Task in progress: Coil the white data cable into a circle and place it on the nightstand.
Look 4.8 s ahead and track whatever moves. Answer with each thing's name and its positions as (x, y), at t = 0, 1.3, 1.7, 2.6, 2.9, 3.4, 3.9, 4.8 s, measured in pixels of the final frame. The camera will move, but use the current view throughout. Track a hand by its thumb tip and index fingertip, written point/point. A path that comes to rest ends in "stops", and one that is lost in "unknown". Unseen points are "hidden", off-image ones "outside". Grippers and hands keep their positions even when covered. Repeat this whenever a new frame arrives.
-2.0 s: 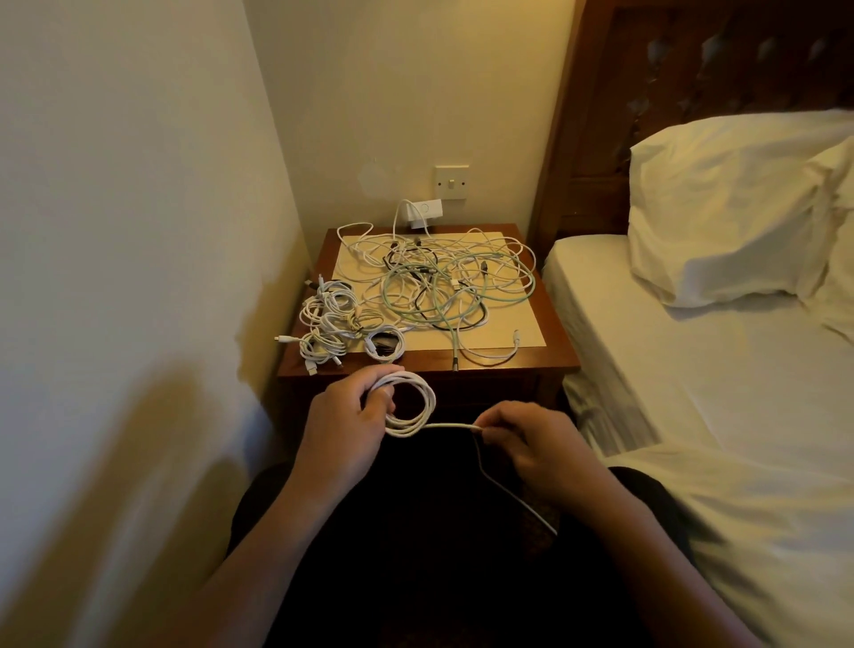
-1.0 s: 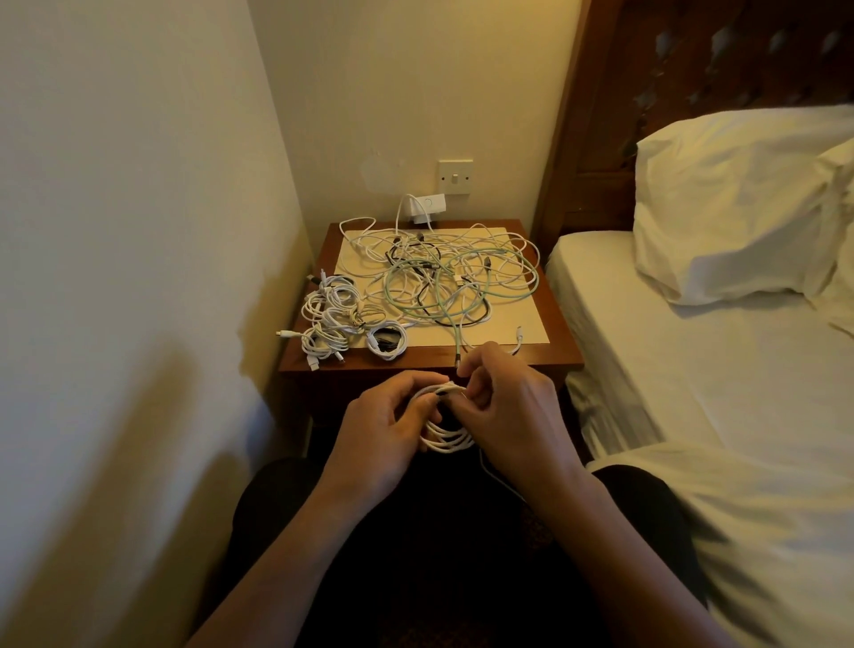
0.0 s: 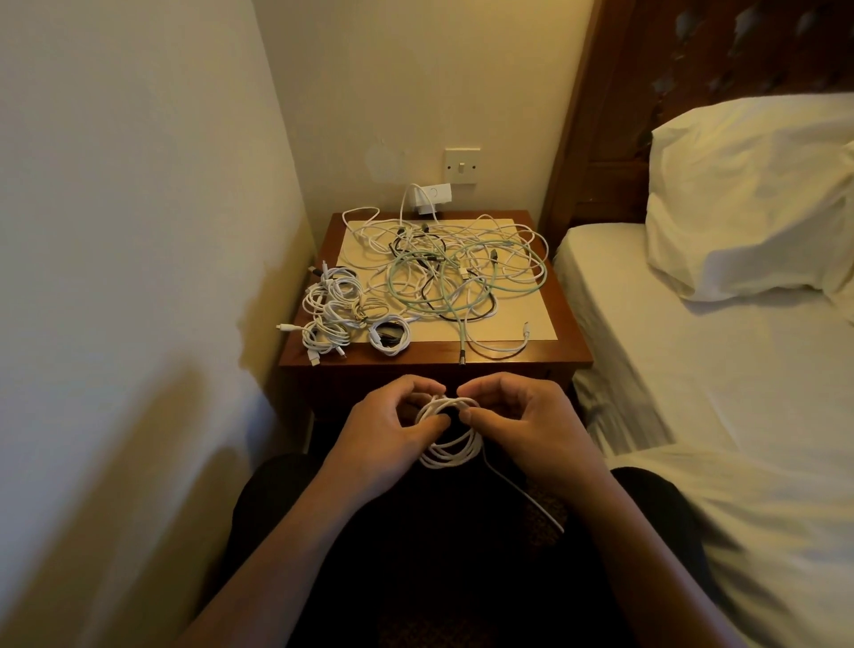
white data cable: (448, 432) (433, 349) (440, 366) (421, 424) (430, 441) (429, 466) (435, 462) (445, 457)
left hand: (449, 413)/(448, 384) (421, 346)/(421, 327) (421, 353)/(403, 336) (386, 414)/(408, 420) (404, 417)/(420, 407) (416, 425)/(425, 409) (429, 445)/(434, 416) (434, 438)/(431, 414)
right hand: (464, 411)/(460, 390) (439, 336)/(434, 323) (447, 371)/(446, 351) (502, 421)/(505, 404) (472, 426)/(463, 398) (452, 470)/(439, 447) (461, 460)/(449, 444) (475, 437)/(480, 425)

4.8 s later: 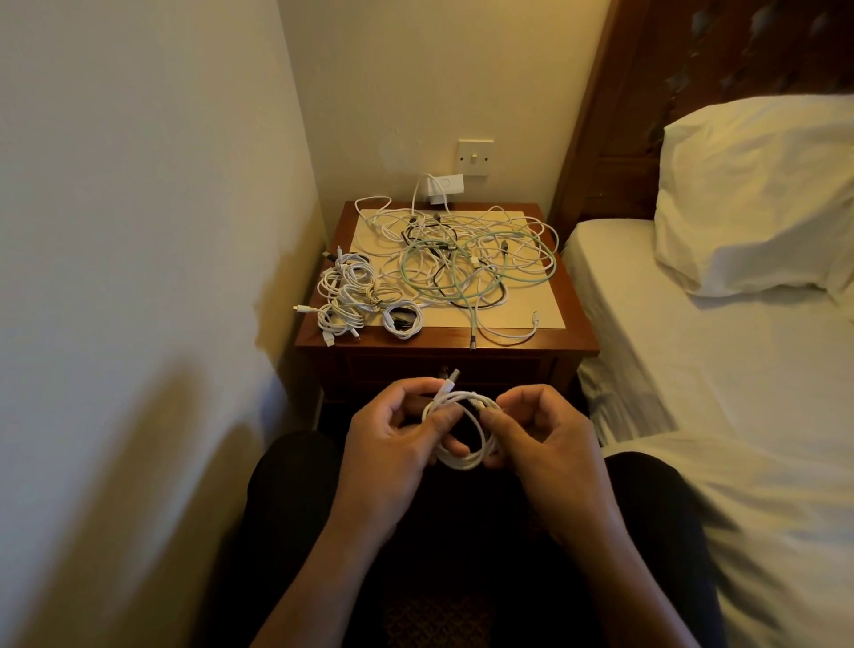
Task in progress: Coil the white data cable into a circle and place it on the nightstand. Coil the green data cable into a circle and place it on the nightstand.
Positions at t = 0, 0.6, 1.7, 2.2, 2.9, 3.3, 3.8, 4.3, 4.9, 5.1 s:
white data cable: (462, 428) (471, 423) (428, 322) stops
green data cable: (464, 263) (464, 263) (464, 263) (458, 255) (493, 36) outside outside (512, 111) (557, 116) (557, 181)
left hand: (452, 409)/(449, 387) (448, 416)/(450, 383) (422, 307)/(412, 290) (410, 271)/(416, 263) (502, 116)/(491, 118) outside (478, 34)/(479, 39) (475, 95)/(475, 122) (430, 155)/(429, 161) (503, 136)/(499, 142)
right hand: (491, 409)/(496, 399) (488, 416)/(495, 389) (486, 293)/(487, 277) (465, 247)/(466, 258) outside (694, 97)/(691, 88) (583, 9)/(557, 23) (575, 215)/(566, 197) (595, 167)/(568, 175) (540, 209)/(530, 206)

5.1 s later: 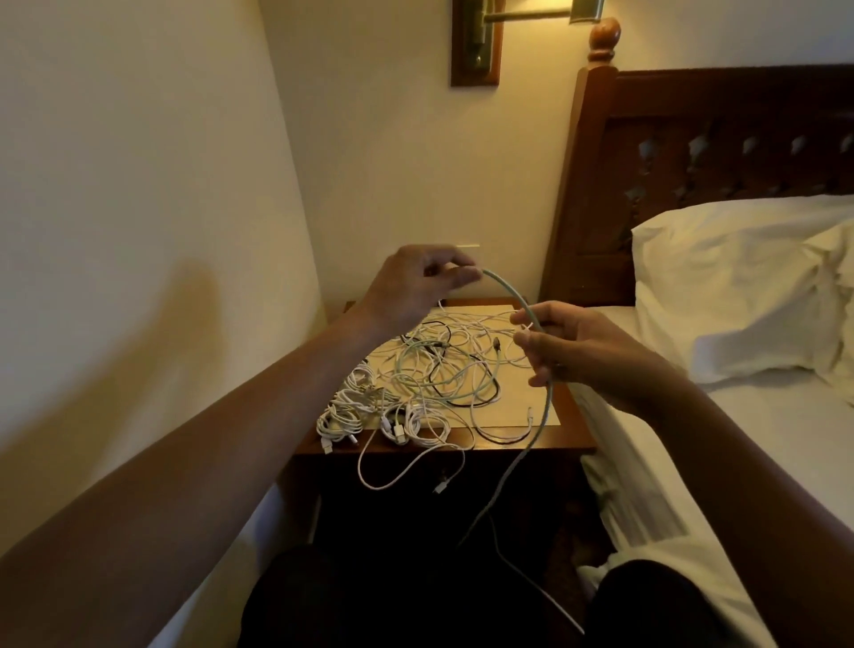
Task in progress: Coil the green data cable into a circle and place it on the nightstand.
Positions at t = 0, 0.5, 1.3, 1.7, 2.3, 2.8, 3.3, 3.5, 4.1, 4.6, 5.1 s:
green data cable: (527, 310) (469, 379) (435, 429) (518, 475) (437, 507) (400, 524) (353, 458) (314, 398) (441, 462) (405, 502) (340, 423)
left hand: (477, 274)/(475, 276) (451, 386)/(441, 394) (258, 361)/(276, 381) (444, 445)/(455, 490) (436, 486)/(457, 515) (419, 433)/(441, 433) (316, 453)/(319, 499) (256, 368)/(260, 416) (411, 405)/(425, 453) (424, 453)/(438, 479) (305, 386)/(317, 423)
right hand: (514, 337)/(506, 329) (481, 380)/(475, 392) (579, 508)/(576, 521) (499, 456)/(487, 479) (444, 483)/(444, 506) (397, 584)/(396, 618) (540, 455)/(546, 478) (549, 450)/(554, 483) (463, 502)/(455, 438) (399, 537)/(400, 568) (521, 457)/(512, 473)

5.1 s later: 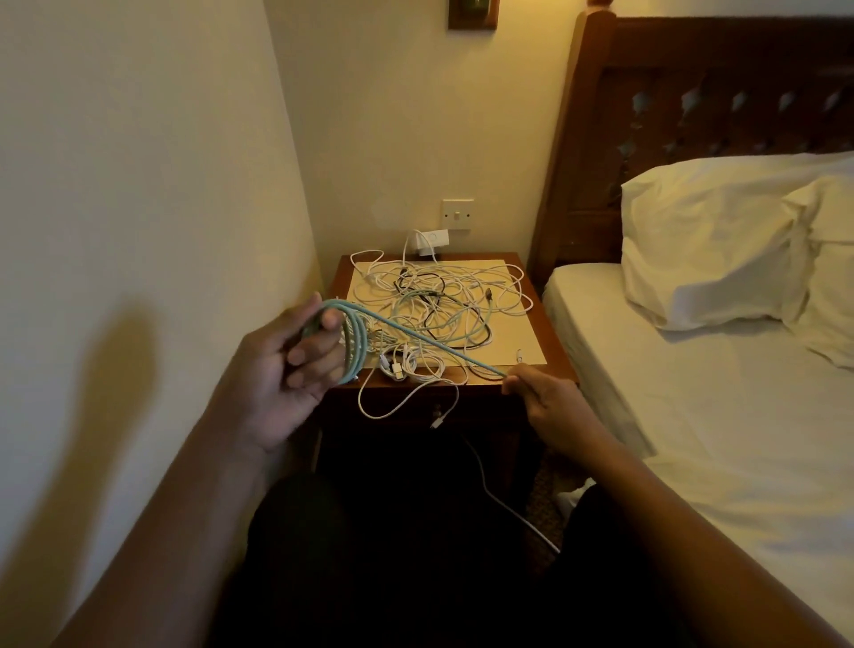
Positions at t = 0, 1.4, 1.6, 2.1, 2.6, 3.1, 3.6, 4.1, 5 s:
green data cable: (350, 339) (448, 408) (434, 410) (454, 416) (454, 429) (425, 411) (432, 444) (443, 479) (444, 431)
left hand: (319, 299)/(334, 327) (425, 380)/(442, 410) (415, 381)/(433, 400) (439, 389)/(447, 417) (446, 410)/(442, 429) (400, 388)/(415, 417) (417, 442)/(434, 433) (447, 469)/(468, 454) (432, 404)/(450, 395)
right hand: (511, 380)/(503, 395) (452, 405)/(446, 417) (463, 414)/(450, 418) (480, 412)/(467, 402) (454, 443)/(446, 438) (471, 453)/(462, 446) (475, 440)/(466, 425) (481, 425)/(471, 418) (471, 429)/(448, 431)

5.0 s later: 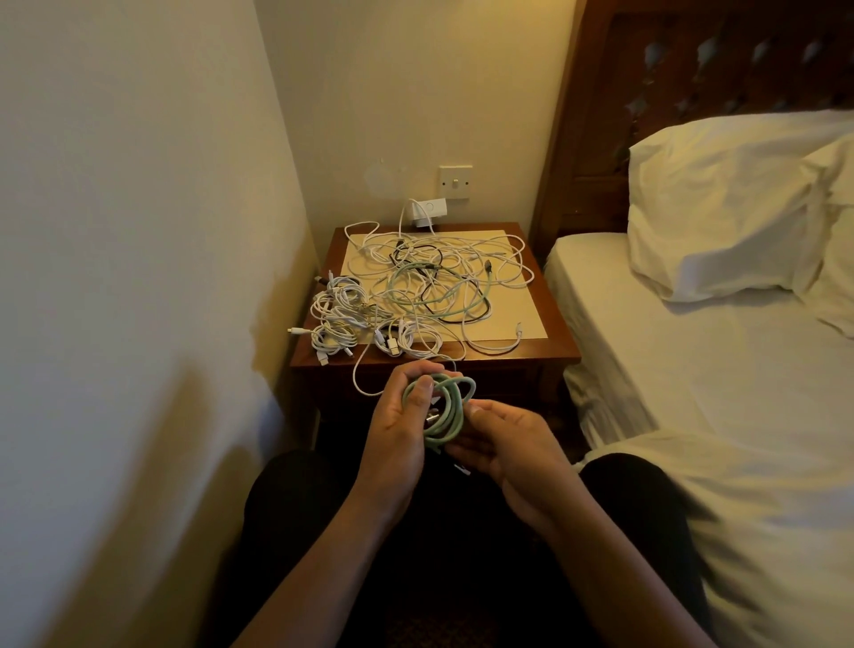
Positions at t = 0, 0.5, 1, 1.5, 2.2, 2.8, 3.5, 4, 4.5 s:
green data cable: (439, 409) (456, 430) (448, 430) (433, 446) (436, 408) (448, 445) (456, 436) (445, 437) (384, 339)
white data cable: (367, 353) (367, 353) (367, 353) (367, 353) (367, 353) (367, 353) (367, 353) (367, 353) (392, 379)
left hand: (426, 381)/(445, 371) (446, 414)/(454, 390) (446, 418)/(447, 389) (422, 444)/(452, 399) (432, 397)/(424, 385) (453, 448)/(452, 409) (423, 424)/(445, 419) (439, 429)/(437, 385) (377, 342)/(362, 330)
right hand: (467, 406)/(443, 409) (478, 404)/(451, 413) (458, 411)/(435, 420) (468, 439)/(448, 449) (492, 392)/(506, 349) (460, 442)/(456, 414) (477, 435)/(476, 400) (464, 423)/(450, 402) (444, 359)/(440, 340)

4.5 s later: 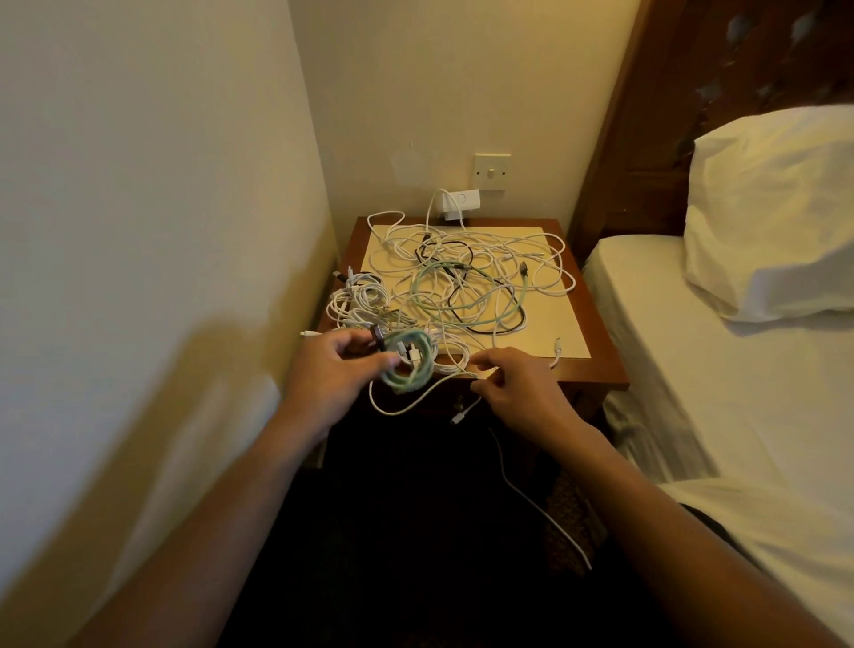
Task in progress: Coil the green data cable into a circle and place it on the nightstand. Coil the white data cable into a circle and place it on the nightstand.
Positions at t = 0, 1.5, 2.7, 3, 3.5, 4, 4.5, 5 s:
green data cable: (407, 359) (370, 306) stops
white data cable: (414, 401) (484, 252) (530, 280) (556, 377) (595, 298) (600, 365) (582, 416) (563, 355)
left hand: (399, 361)/(382, 345) (485, 145)/(499, 146) (412, 281)/(409, 295) (500, 294)/(500, 305) (420, 316)/(417, 327) (362, 253)/(380, 311) (408, 264)/(452, 291) (403, 250)/(435, 286)
right hand: (474, 381)/(470, 357) (616, 212)/(614, 207) (667, 274)/(657, 294) (612, 375)/(603, 344) (619, 287)/(594, 308) (650, 396)/(628, 396) (607, 460)/(594, 420) (567, 361)/(550, 377)

